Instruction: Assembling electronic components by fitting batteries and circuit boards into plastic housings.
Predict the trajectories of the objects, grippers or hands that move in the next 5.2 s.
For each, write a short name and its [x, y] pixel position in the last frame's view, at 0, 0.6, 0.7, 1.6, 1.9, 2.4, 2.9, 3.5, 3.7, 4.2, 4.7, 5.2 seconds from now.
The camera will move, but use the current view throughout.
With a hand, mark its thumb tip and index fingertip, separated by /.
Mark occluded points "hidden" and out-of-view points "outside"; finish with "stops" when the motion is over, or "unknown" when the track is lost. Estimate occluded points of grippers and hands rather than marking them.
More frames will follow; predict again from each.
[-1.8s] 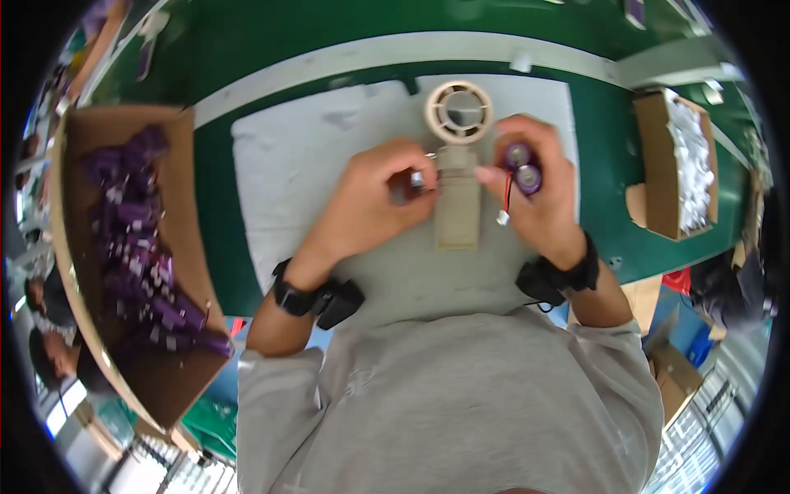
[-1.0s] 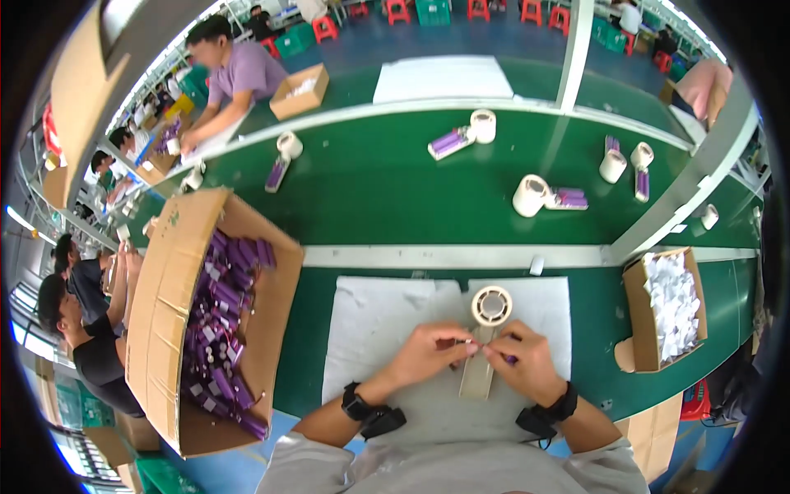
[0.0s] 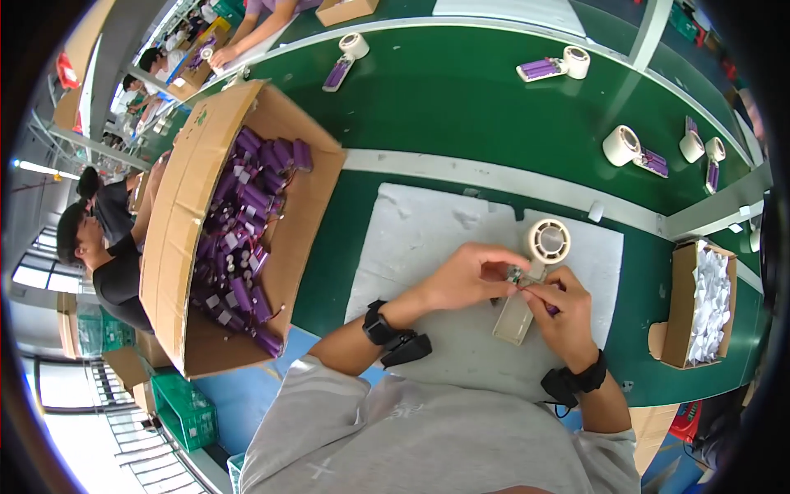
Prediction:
small green circuit board: [515, 274] [507, 278] [506, 276] [511, 273] [509, 284] [516, 279] [524, 286] [528, 291] [529, 289] [531, 291] [533, 289] [530, 298]
left hand: [514, 290]/[527, 273] [506, 291]/[518, 275] [508, 290]/[518, 270] [508, 288]/[518, 265] [509, 295]/[520, 269] [509, 293]/[521, 269] [510, 300]/[528, 276] [509, 295]/[527, 275] [510, 297]/[521, 280] [507, 297]/[521, 284] [511, 296]/[522, 285] [503, 304]/[526, 282]
right hand: [524, 300]/[525, 293] [518, 296]/[520, 288] [518, 294]/[519, 287] [519, 291]/[523, 282] [519, 299]/[520, 289] [525, 298]/[525, 291] [526, 305]/[528, 298] [528, 298]/[538, 278] [526, 302]/[537, 277] [527, 303]/[537, 280] [528, 297]/[539, 278] [535, 303]/[541, 289]

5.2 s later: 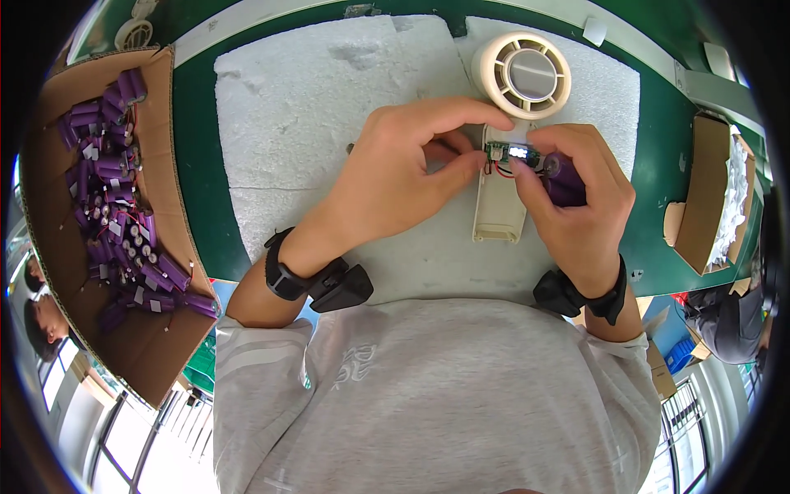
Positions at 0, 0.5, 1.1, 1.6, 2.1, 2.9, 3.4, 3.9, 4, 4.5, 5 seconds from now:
cream handheld fan housing: [511, 128] [513, 131] [493, 110] [487, 105] [496, 107] [491, 105] stops
purple battery pack: [564, 180] [566, 177] [568, 180] [543, 160] [546, 160] [553, 159] [542, 200] [542, 217] [531, 215] [486, 188] [485, 176]
small green circuit board: [511, 154] [515, 150] [492, 131] [490, 131] [495, 130] [490, 122] [486, 119] [494, 127] [495, 128] [488, 134] [484, 131]
left hand: [466, 164]/[499, 126] [481, 150]/[522, 132] [456, 140]/[507, 125] [457, 140]/[496, 118] [472, 137]/[508, 118] [467, 130]/[502, 107] [464, 135]/[496, 106] [469, 145]/[498, 115] [469, 146]/[499, 118] [459, 141]/[503, 112] [478, 163]/[503, 117]
right hand: [520, 162]/[530, 142] [524, 157]/[533, 133] [552, 199]/[546, 131] [558, 179]/[565, 162] [562, 174]/[568, 165] [744, 179]/[751, 173] [534, 209]/[516, 133] [549, 271]/[527, 149] [539, 268]/[517, 162] [489, 225]/[488, 172] [486, 211]/[491, 158]

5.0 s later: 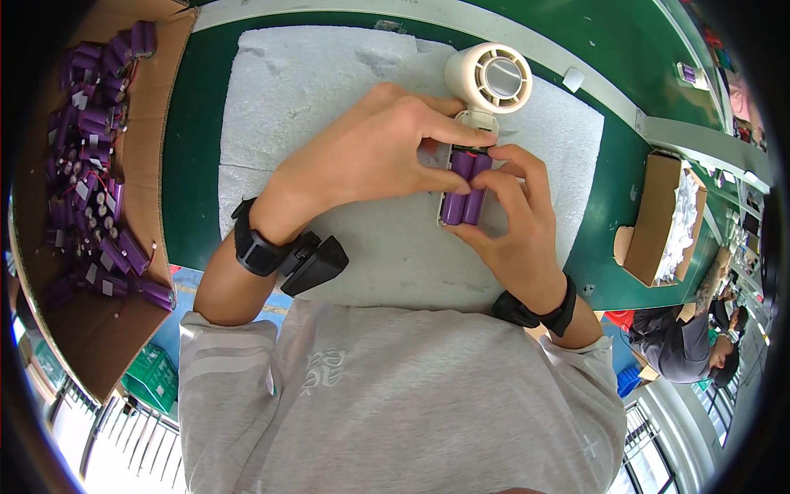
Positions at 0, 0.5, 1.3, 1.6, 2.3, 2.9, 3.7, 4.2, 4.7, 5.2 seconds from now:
cream handheld fan housing: [478, 126] [475, 125] outside outside outside outside hidden hidden hidden hidden
purple battery pack: [465, 188] [461, 185] outside outside outside outside hidden hidden hidden hidden
cream handheld fan housing: outside outside outside outside [526, 75] [501, 156] stops
purple battery pack: hidden hidden hidden hidden [392, 12] [528, 189] [510, 207] [497, 219] [542, 212] [528, 208]
small green circuit board: hidden hidden hidden hidden [498, 91] [480, 124] [451, 175] [467, 167] [453, 163] [463, 160]
left hand: [462, 175]/[490, 139] [451, 181]/[484, 137] [188, 2]/[156, 5] [164, 17]/[153, 19] [392, 9]/outside [509, 215]/[530, 169] [459, 188]/[480, 176] [428, 177]/[467, 170] [461, 184]/[467, 171] [458, 182]/[479, 157]
right hand: [457, 223]/[472, 173] [451, 221]/[470, 165] outside outside [508, 86]/[506, 90] [502, 182]/[503, 145] [484, 190]/[491, 177] [480, 203]/[487, 192] [506, 204]/[506, 194] [491, 190]/[491, 177]

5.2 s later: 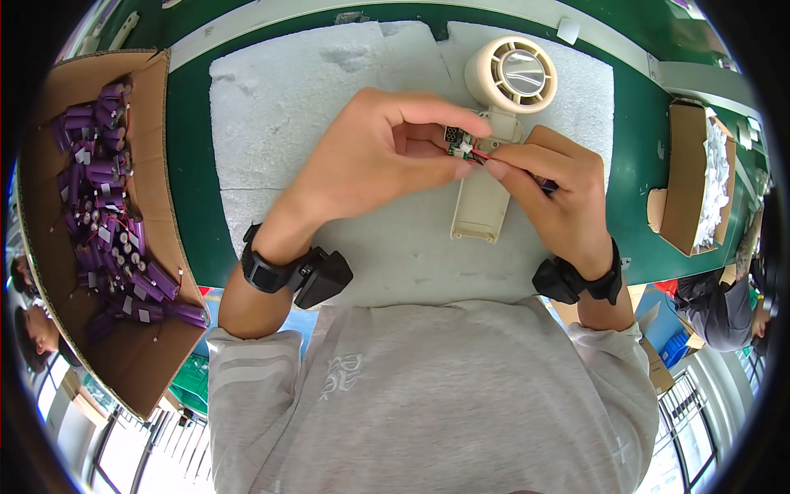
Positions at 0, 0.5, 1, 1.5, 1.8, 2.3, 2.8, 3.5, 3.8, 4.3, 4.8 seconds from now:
cream handheld fan housing: [497, 130] [497, 130] [497, 130] [497, 130] [497, 130] [502, 131] [501, 130] [502, 132] [489, 107] [466, 99] [479, 102]
purple battery pack: [544, 184] [549, 180] [548, 179] [548, 172] [548, 173] [562, 179] [557, 179] [545, 174] [549, 184] [532, 153] [532, 153]
small green circuit board: [462, 141] [471, 134] [493, 138] [500, 139] [506, 142] [506, 150] [501, 149] [503, 153] [491, 129] [460, 119] [471, 120]
left hand: [460, 165]/[480, 134] [449, 164]/[474, 123] [456, 156]/[493, 119] [454, 153]/[487, 128] [457, 154]/[489, 134] [476, 171]/[501, 132] [479, 166]/[493, 133] [476, 153]/[509, 145] [461, 135]/[498, 118] [438, 144]/[471, 113] [441, 140]/[475, 108]
right hand: [500, 168]/[498, 153] [500, 172]/[496, 161] [498, 150]/[511, 124] [496, 153]/[509, 113] [500, 153]/[509, 116] [519, 159]/[523, 135] [513, 153]/[519, 134] [508, 174]/[521, 135] [528, 186]/[533, 138] [509, 451]/[545, 394] [519, 487]/[524, 435]

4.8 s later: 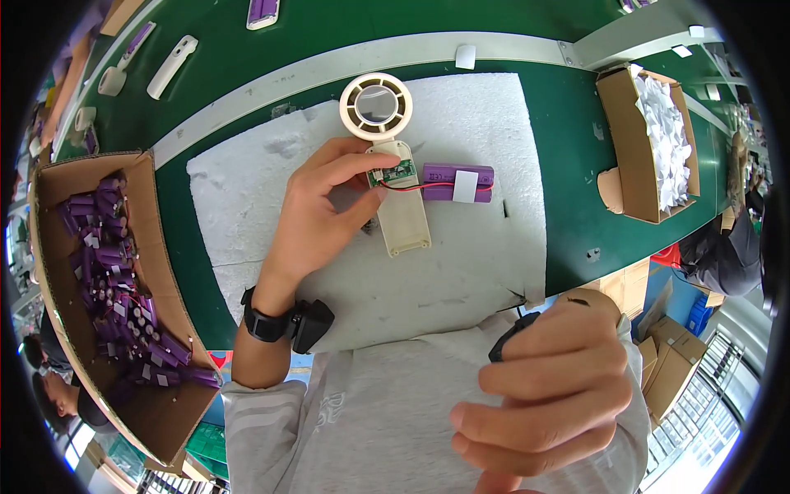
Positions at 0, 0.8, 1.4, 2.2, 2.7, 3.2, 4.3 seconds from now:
white adhesive backing paper: [465, 186] [465, 186] [466, 180] [465, 173] stops
right hand: [474, 482]/[468, 431] [488, 427]/[498, 423] [466, 198]/[468, 183] [479, 198]/[482, 194] [475, 188]/[473, 177] [474, 190]/[479, 178] [474, 183]/[473, 174]

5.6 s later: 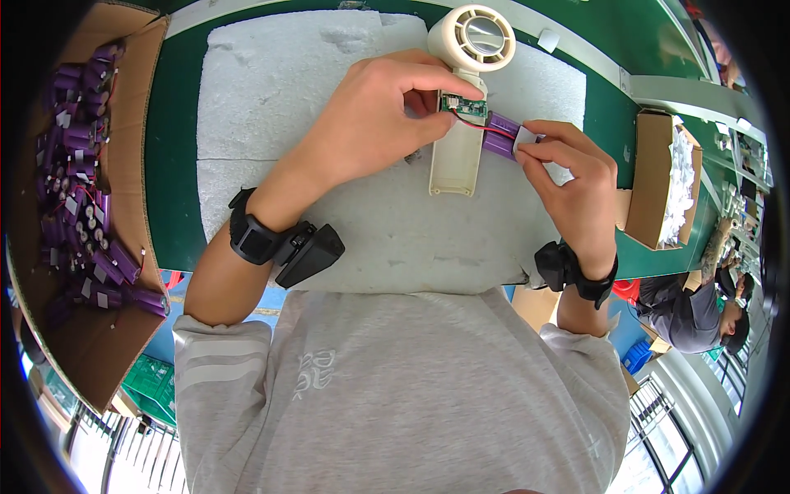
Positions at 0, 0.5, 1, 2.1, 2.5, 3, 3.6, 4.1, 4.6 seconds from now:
cream handheld fan housing: [465, 90] [463, 88] [467, 90] [455, 98] [462, 99] [466, 93] [453, 98] outside outside
purple battery pack: [511, 138] [511, 137] [517, 143] [489, 179] [458, 166] [455, 152] [447, 155] outside outside
white adhesive backing paper: [525, 141] [524, 138] [681, 160] hidden hidden hidden hidden hidden hidden
left hand: [441, 119]/[474, 97] [447, 116]/[475, 94] [449, 117]/[475, 96] [448, 126]/[475, 95] [436, 121]/[472, 96] [440, 134]/[472, 96] [435, 146]/[466, 96] outside [101, 61]/[100, 54]
right hand: [527, 157]/[527, 147] [524, 153]/[528, 151] [659, 161]/[662, 160] [495, 225]/[487, 134] [462, 205]/[465, 150] [451, 193]/[459, 133] [444, 194]/[452, 133] [481, 108]/[479, 85] [470, 101]/[474, 89]

